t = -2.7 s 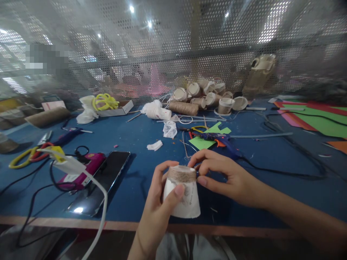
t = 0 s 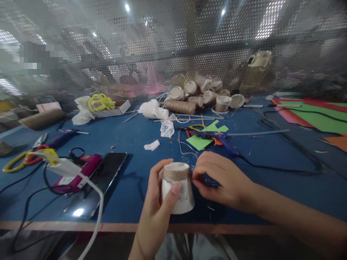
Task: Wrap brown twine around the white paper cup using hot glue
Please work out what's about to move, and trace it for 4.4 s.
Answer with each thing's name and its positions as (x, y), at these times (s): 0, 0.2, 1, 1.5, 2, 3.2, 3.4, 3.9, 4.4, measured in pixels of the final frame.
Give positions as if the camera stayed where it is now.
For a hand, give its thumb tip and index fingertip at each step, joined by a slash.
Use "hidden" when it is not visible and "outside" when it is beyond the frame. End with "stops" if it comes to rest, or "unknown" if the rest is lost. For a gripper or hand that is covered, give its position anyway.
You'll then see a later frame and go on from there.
white paper cup: (178, 188) (178, 188) (174, 188) stops
left hand: (175, 178)/(167, 163) (175, 178)/(167, 163) (166, 175)/(162, 162) (161, 172)/(160, 161) (163, 174)/(161, 162) stops
right hand: (193, 179)/(196, 183) (198, 175)/(202, 178) (203, 156)/(201, 163) (199, 161)/(197, 165) (206, 155)/(209, 169) (201, 165)/(199, 173) (203, 163)/(209, 178) (198, 171)/(197, 172) (199, 172)/(201, 174)

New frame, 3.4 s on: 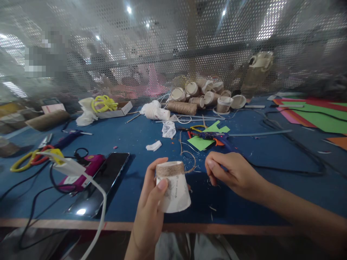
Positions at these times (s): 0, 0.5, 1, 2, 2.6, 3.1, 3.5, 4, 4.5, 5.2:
brown twine strand: (191, 170) (191, 169) (191, 170) (192, 177) (189, 175) (190, 174) (189, 173) (190, 173) (191, 170) (187, 176)
left hand: (165, 174)/(164, 162) (165, 174)/(163, 161) (165, 174)/(163, 161) (178, 180)/(168, 161) (177, 178)/(168, 162) (177, 177)/(168, 161) (178, 178)/(168, 161) (178, 177)/(168, 161) (176, 177)/(167, 161) (171, 179)/(162, 160)
right hand: (205, 163)/(210, 178) (199, 171)/(199, 172) (201, 172)/(203, 174) (196, 179)/(197, 179) (198, 185)/(186, 181) (202, 184)/(188, 182) (202, 184)/(188, 180) (201, 184)/(187, 181) (200, 186)/(207, 189) (196, 182)/(191, 177)

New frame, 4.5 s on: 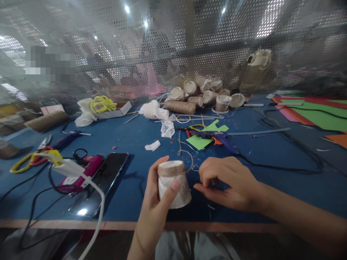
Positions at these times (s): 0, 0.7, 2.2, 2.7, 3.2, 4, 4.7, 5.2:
white paper cup: (174, 185) (171, 186) (171, 196) (167, 190) (165, 194) (179, 196) (176, 188) (172, 182)
brown twine strand: (189, 170) (185, 176) hidden (190, 179) (186, 190) (199, 193) (197, 186) (192, 179)
blue hot glue gun: (222, 139) (222, 139) (222, 139) (222, 139) (221, 139) (222, 118) (223, 116) (222, 131)
left hand: (174, 177)/(165, 161) (168, 178)/(160, 160) (166, 188)/(163, 164) (157, 180)/(157, 162) (160, 182)/(164, 163) (178, 185)/(174, 162) (171, 179)/(167, 164) (163, 173)/(166, 162)
right hand: (197, 185)/(204, 188) (194, 182)/(189, 176) unknown

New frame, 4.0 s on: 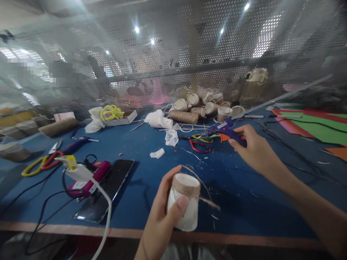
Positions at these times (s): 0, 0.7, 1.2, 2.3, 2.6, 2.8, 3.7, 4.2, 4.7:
white paper cup: (184, 202) (181, 195) (177, 189) (177, 187) (177, 186) (177, 186) (178, 183) (176, 186) (176, 190)
brown twine strand: (204, 200) (201, 194) (197, 187) (193, 186) (194, 185) (195, 184) (199, 186) (194, 186) (192, 191)
blue hot glue gun: (224, 129) (225, 128) (225, 142) (232, 172) (233, 173) (234, 173) (235, 177) (234, 175) (226, 158)
left hand: (184, 191)/(180, 169) (177, 185)/(172, 171) (170, 179)/(172, 169) (169, 177)/(172, 165) (170, 178)/(174, 168) (171, 178)/(173, 168) (174, 178)/(168, 167) (169, 180)/(166, 168) (167, 183)/(169, 170)
right hand: (230, 140)/(233, 134) (220, 141)/(226, 146) (212, 156)/(217, 159) (218, 174)/(231, 174) (220, 173)/(233, 174) (220, 172)/(233, 174) (223, 175)/(233, 176) (221, 173)/(233, 175) unknown

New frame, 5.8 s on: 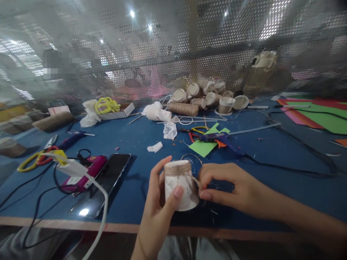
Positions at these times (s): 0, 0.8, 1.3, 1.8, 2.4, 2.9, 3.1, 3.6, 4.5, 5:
white paper cup: (181, 186) (183, 190) (183, 192) (184, 192) (186, 190) (186, 188) (186, 188) (183, 187) stops
brown twine strand: (197, 183) (196, 176) (195, 176) (195, 177) (198, 175) (198, 179) (199, 179) (200, 182) (200, 185) (202, 185)
blue hot glue gun: (224, 140) (224, 140) (224, 140) (224, 140) (224, 140) (224, 140) (224, 140) (224, 140) (218, 135) (221, 129)
notched green paper piece: (207, 144) (207, 144) (207, 144) (207, 144) (207, 144) (207, 144) (207, 144) (207, 144) (209, 137) (213, 127)
left hand: (179, 181)/(167, 161) (179, 183)/(170, 167) (180, 184)/(172, 168) (181, 185)/(173, 167) (186, 186)/(175, 161) (187, 185)/(177, 165) (185, 185)/(176, 165) (190, 189)/(172, 163) (189, 188)/(173, 167) (188, 188)/(172, 166)
right hand: (200, 198)/(205, 200) (199, 179)/(204, 186) (198, 178)/(204, 185) (197, 181)/(205, 187) (198, 182)/(208, 186) (198, 185)/(209, 188) (199, 185)/(210, 189) (205, 167)/(206, 174) (219, 145)/(230, 143) (219, 140)/(224, 139)

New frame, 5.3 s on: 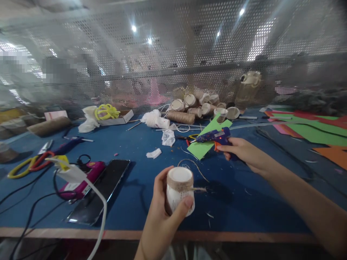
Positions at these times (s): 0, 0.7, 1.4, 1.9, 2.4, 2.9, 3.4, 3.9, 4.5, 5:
white paper cup: (180, 191) (180, 191) (181, 192) (179, 189) (177, 189) (177, 189) (177, 188) (177, 187) (177, 187) (173, 189)
brown twine strand: (198, 189) (199, 189) (199, 190) (193, 189) (190, 186) (190, 187) (191, 186) (193, 184) (193, 185) (187, 189)
blue hot glue gun: (218, 136) (219, 137) (213, 140) (220, 140) (237, 171) (233, 176) stops
notched green paper piece: (209, 136) (210, 135) (206, 135) (203, 144) stops
left hand: (186, 191)/(171, 171) (187, 193)/(171, 171) (188, 195)/(173, 172) (175, 186)/(172, 171) (172, 180)/(172, 171) (170, 180)/(171, 170) (172, 181)/(169, 170) (177, 180)/(168, 170) (174, 180)/(167, 170) (168, 181)/(169, 171)
right hand: (216, 145)/(221, 150) (213, 145)/(221, 153) (211, 148)/(220, 153) (212, 151)/(224, 160) (217, 174)/(225, 174) (217, 180)/(228, 175) (219, 179)/(230, 175) (220, 180)/(231, 177) stops

